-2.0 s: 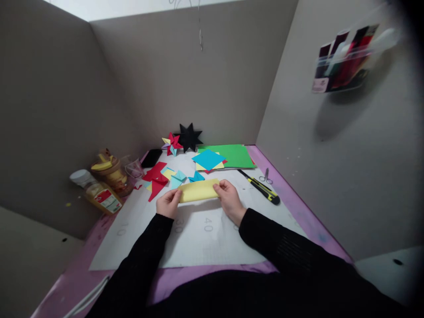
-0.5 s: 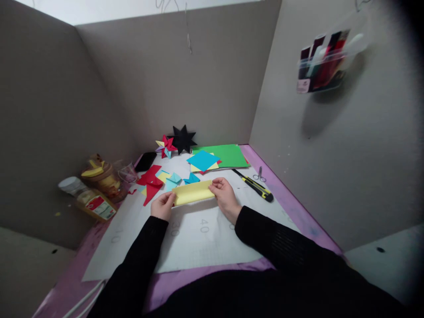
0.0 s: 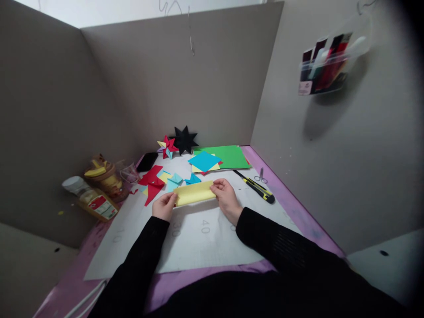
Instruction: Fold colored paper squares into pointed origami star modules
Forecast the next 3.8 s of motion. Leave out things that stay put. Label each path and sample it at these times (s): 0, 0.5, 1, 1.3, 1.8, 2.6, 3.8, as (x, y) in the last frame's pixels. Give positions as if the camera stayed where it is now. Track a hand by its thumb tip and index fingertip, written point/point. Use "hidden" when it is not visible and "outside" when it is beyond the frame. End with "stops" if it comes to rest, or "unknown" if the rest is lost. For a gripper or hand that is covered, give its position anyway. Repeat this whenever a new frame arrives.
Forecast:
yellow paper square: (195, 193) (195, 194) (195, 194) (195, 194) (195, 193) (195, 194) (194, 207)
left hand: (177, 194)/(176, 194) (177, 195)/(176, 194) (177, 194)/(176, 193) (177, 195)/(176, 193) (177, 194)/(176, 194) (177, 194)/(177, 194) (175, 206)/(174, 211)
right hand: (211, 187)/(216, 183) (211, 187)/(216, 183) (211, 187)/(216, 183) (211, 187)/(215, 183) (211, 187)/(215, 184) (211, 187)/(215, 184) (210, 201)/(210, 194)

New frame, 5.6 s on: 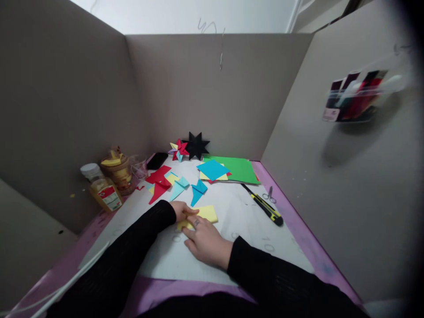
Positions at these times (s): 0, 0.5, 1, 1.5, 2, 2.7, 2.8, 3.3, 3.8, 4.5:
right hand: (186, 242)/(183, 230) (220, 232)/(216, 223) (187, 240)/(189, 208) (186, 237)/(189, 211) (205, 227)/(201, 207) (209, 223)/(213, 203) (210, 223)/(216, 203) (180, 234)/(182, 208) (204, 227)/(209, 203) (192, 231)/(185, 216)

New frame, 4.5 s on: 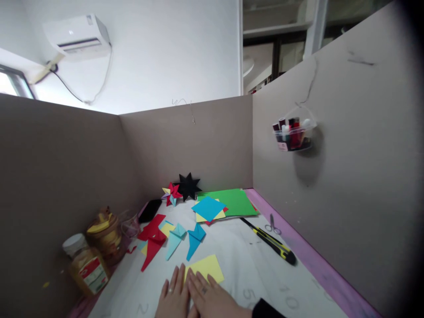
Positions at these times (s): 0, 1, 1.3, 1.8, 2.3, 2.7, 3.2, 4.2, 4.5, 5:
yellow paper square: (200, 272) (199, 274) (203, 273) (201, 270) (203, 276) (189, 261) (194, 267) (200, 270) stops
left hand: (195, 305)/(190, 272) (185, 295)/(187, 269) (191, 296)/(186, 263) (192, 294)/(186, 258) (188, 276)/(177, 249) (182, 267)/(175, 254) (185, 276)/(185, 258) (205, 317)/(208, 301) (205, 315)/(208, 307) (195, 294)/(207, 280)
right hand: (196, 302)/(186, 279) (214, 268)/(211, 250) (223, 266)/(214, 243) (217, 269)/(212, 245) (217, 273)/(225, 277) (219, 267)/(206, 250) (216, 280)/(211, 283) (220, 278)/(217, 284) (208, 266)/(211, 271) (207, 263)/(207, 265)

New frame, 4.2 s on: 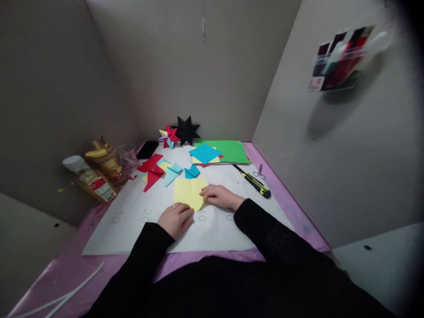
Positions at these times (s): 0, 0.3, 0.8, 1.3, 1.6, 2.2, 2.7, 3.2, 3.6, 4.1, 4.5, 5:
left hand: (193, 219)/(196, 212) (193, 219)/(195, 215) (186, 208)/(196, 201) (187, 209)/(195, 203) (187, 208)/(195, 203) (186, 210)/(195, 204) (186, 210)/(194, 205) (187, 210)/(198, 206) (189, 216)/(195, 215) (185, 214)/(191, 212) (188, 217)/(195, 216) (186, 215)/(198, 206)
right hand: (206, 200)/(204, 204) (197, 193)/(199, 196) (197, 191)/(196, 193) (197, 191)/(196, 191) (197, 191)/(196, 191) stops

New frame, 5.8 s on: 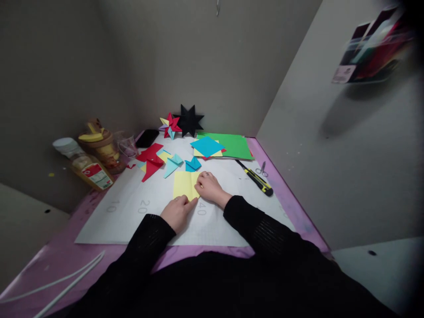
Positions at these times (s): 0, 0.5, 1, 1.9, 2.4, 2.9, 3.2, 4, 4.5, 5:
left hand: (185, 210)/(197, 200) (185, 209)/(197, 200) (185, 209)/(198, 200) (184, 207)/(196, 198) (183, 210)/(190, 210) (187, 210)/(198, 205) stops

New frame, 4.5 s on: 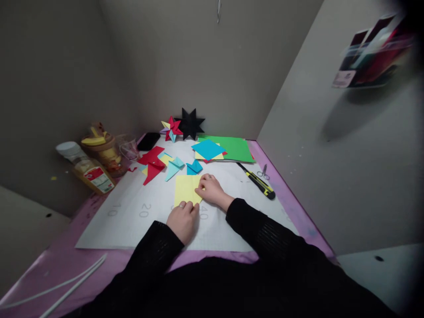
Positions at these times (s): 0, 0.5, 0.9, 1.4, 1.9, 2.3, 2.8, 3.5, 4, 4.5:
left hand: (191, 215)/(198, 205) (191, 215)/(200, 207) (194, 215)/(199, 208) (190, 216)/(199, 207) (185, 219)/(196, 211) (190, 215)/(199, 205) (185, 217)/(198, 209) (187, 217)/(198, 209) (167, 206)/(180, 197) (183, 209)/(185, 209)
right hand: (198, 189)/(200, 191) (197, 189)/(200, 190) (201, 205)/(193, 202) (211, 197)/(212, 189) (203, 209)/(197, 197) (203, 211)/(198, 197) (203, 215)/(200, 202) (201, 217)/(195, 202) (208, 200)/(207, 180) (204, 213)/(196, 198)

